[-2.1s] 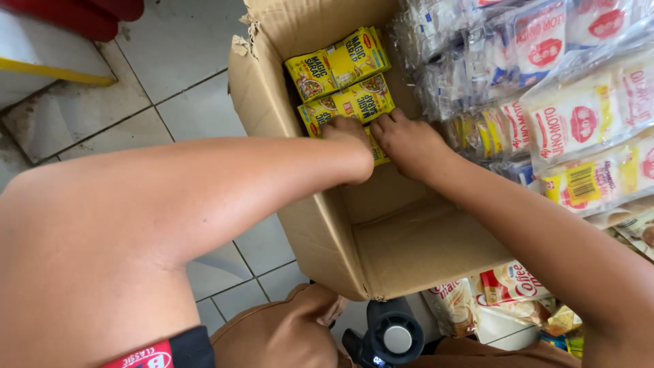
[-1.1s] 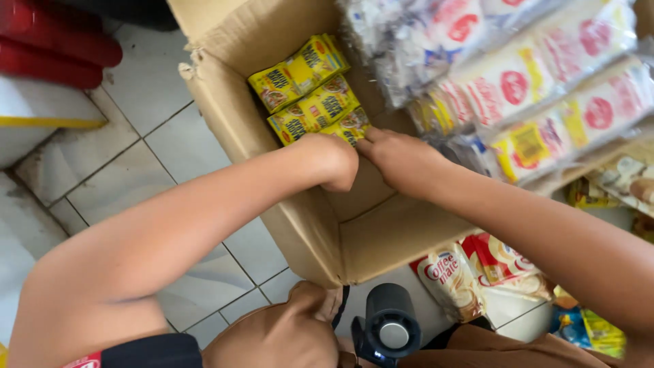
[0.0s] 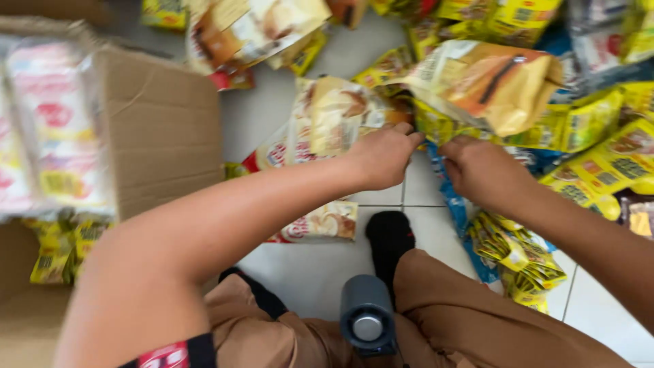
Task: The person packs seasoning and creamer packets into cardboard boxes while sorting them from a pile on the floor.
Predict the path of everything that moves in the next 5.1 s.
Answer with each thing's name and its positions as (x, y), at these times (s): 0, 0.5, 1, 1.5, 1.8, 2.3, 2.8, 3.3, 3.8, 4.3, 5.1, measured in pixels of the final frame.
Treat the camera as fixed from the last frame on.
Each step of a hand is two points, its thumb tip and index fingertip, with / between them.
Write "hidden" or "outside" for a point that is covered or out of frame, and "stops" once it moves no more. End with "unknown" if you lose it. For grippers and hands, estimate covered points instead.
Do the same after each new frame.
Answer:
yellow Magic Sarap sachet strip: (439, 125) (449, 142) (442, 165) (386, 200) (354, 134) (331, 107) (361, 89) (328, 116) (340, 145) (324, 94) (331, 114)
left hand: (404, 164)/(417, 144) (430, 153)/(430, 112) (425, 178)/(412, 160) (392, 187)/(385, 185) (327, 163)/(330, 145) (302, 120)/(307, 88) (328, 154)/(330, 142) (301, 99)/(311, 91) (306, 108)/(309, 96) (291, 95)/(299, 86) (303, 59)/(311, 40)
right hand: (446, 168)/(440, 158) (478, 174)/(471, 147) (464, 183)/(466, 140) (390, 191)/(393, 133) (372, 120)/(354, 82) (358, 123)/(344, 119) (349, 79)/(334, 49) (341, 188)/(331, 169) (341, 219)/(352, 194) (353, 81)/(399, 17) (329, 126)/(326, 105)

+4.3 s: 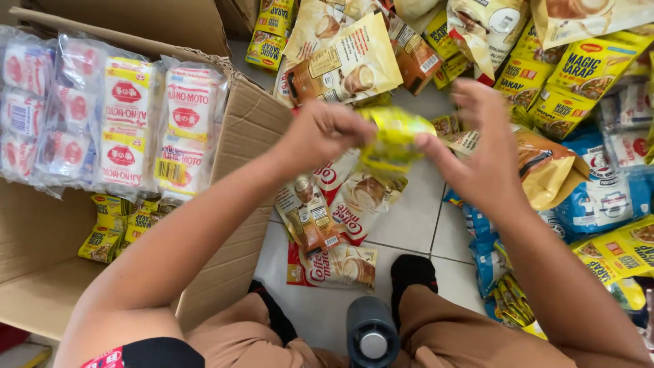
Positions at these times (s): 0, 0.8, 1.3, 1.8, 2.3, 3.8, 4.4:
yellow Magic Sarap sachet strip: (394, 138) (398, 153) (416, 146) (432, 155) (446, 108) (383, 149) (419, 131)
left hand: (366, 135)/(374, 130) (388, 110)/(396, 98) (402, 158)/(408, 147) (417, 149)/(417, 122) (401, 139)/(394, 146) (374, 108)/(396, 115) (396, 200)/(400, 145)
right hand: (422, 132)/(465, 93) (394, 163)/(393, 147) (465, 89)/(448, 98) (430, 210)/(424, 102) (443, 114)/(458, 80) (399, 205)/(359, 185) (440, 136)/(428, 120)

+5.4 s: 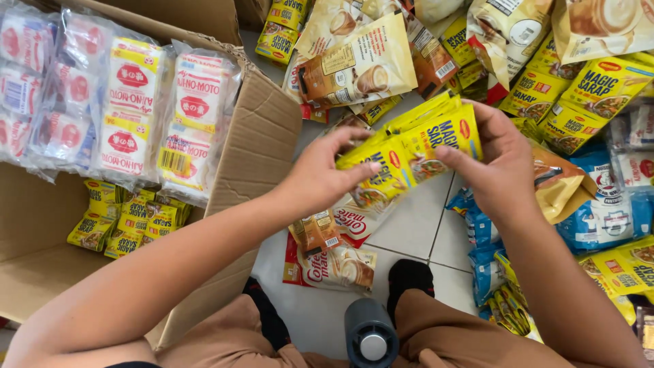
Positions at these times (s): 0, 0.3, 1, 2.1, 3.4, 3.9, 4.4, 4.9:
yellow Magic Sarap sachet strip: (411, 151) (377, 164) (75, 306) (204, 259) (184, 249) stops
yellow Magic Sarap sachet bundle: (403, 145) (403, 145) (403, 145) (403, 145) (403, 145) (403, 145) (403, 145) (391, 168)
left hand: (377, 170)/(374, 140) (341, 193)/(336, 145) (82, 336)/(95, 283) (218, 287)/(224, 274) (190, 297)/(191, 289) (376, 233)/(366, 224) (376, 172)/(378, 126) (363, 175)/(373, 144)
right hand: (440, 150)/(457, 104) (414, 162)/(441, 91) (111, 280)/(95, 222) (211, 256)/(215, 234) (246, 243)/(238, 230) (394, 211)/(389, 203) (398, 182)/(402, 146) (398, 185)/(405, 138)

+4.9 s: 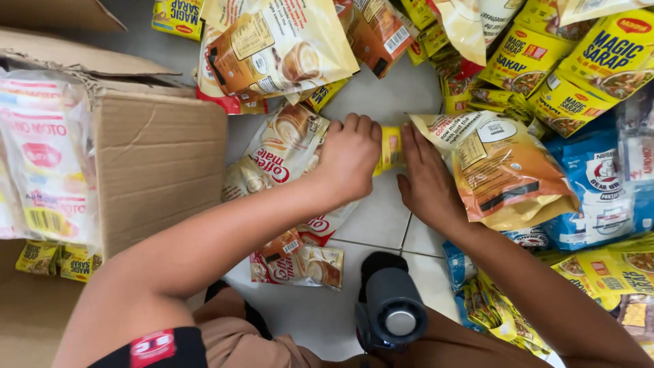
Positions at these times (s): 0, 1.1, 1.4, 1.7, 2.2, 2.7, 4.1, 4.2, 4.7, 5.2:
yellow Magic Sarap sachet bundle: (390, 148) (399, 201) (354, 223) (279, 261) (92, 345) (175, 312) (221, 288) (221, 289) (166, 333) hidden
left hand: (358, 172)/(368, 134) (363, 236)/(382, 161) (298, 279)/(295, 198) (212, 339)/(182, 266) outside outside/(139, 308) (207, 321)/(212, 307) (208, 316)/(214, 305) (162, 336)/(162, 317) outside
right hand: (401, 180)/(408, 125) (405, 243)/(383, 177) (374, 270)/(335, 209) (272, 320)/(219, 259) outside (143, 341)/(113, 316) (209, 284)/(211, 275) (209, 291)/(209, 279) (164, 315)/(162, 307) outside/(157, 367)

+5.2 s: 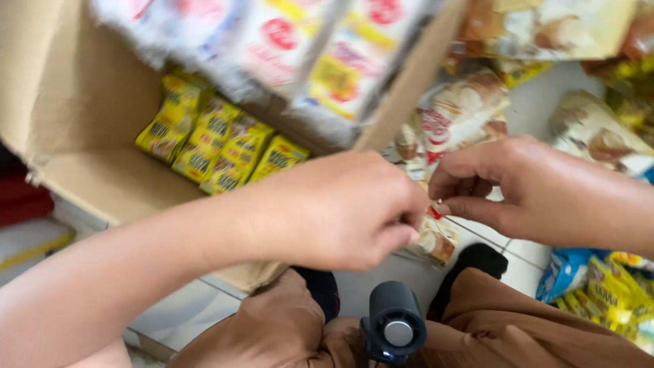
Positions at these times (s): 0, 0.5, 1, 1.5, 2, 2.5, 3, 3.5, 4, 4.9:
cream and orange coffee pouch: (598, 133) (598, 133) (590, 145) (552, 167) (518, 214) stops
yellow Magic Sarap sachet bundle: outside outside outside outside outside (605, 132) (586, 114) (557, 114) (649, 116) (155, 183)
left hand: (406, 237)/(404, 232) (563, 246)/(540, 221) (577, 168)/(575, 131) (555, 181)/(549, 159) (561, 194)/(548, 155) (529, 112)/(514, 128) (558, 123)/(521, 83) (493, 117)/(527, 81) (547, 132)/(615, 63) (153, 233)/(98, 158)
right hand: (451, 215)/(438, 204) (566, 211)/(565, 202) (553, 190)/(561, 190) (601, 183)/(608, 167) (626, 149)/(650, 132) (595, 166)/(636, 132) (568, 127)/(578, 107) (556, 138)/(570, 95) (610, 165)/outside (251, 202)/(174, 123)

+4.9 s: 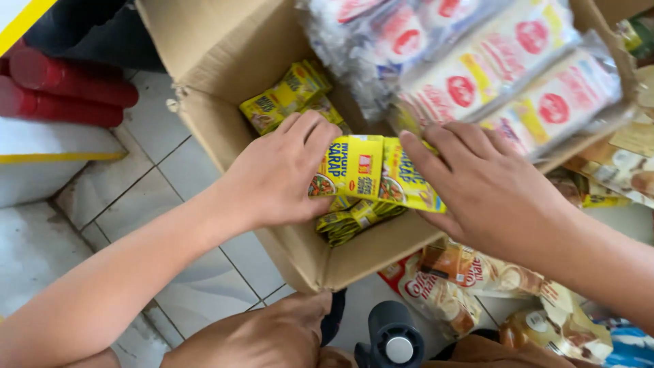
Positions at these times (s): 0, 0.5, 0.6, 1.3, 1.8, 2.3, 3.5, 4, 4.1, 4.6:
yellow Magic Sarap sachet bundle: (376, 171) (296, 116) (298, 111) (297, 100) (296, 95) (283, 80) stops
left hand: (329, 205)/(337, 134) (262, 137)/(266, 107) (271, 129)/(269, 106) (282, 152)/(287, 146) (279, 145)/(281, 146) (352, 153)/(356, 142) (584, 261)/(564, 246) (602, 234)/(614, 205) (602, 256)/(628, 215) (603, 222)/(642, 202)
right hand: (424, 215)/(412, 135) (327, 118)/(302, 83) (323, 113)/(300, 81) (318, 116)/(309, 99) (324, 118)/(301, 91) (428, 173)/(421, 145) (634, 277)/(639, 270) outside outside outside

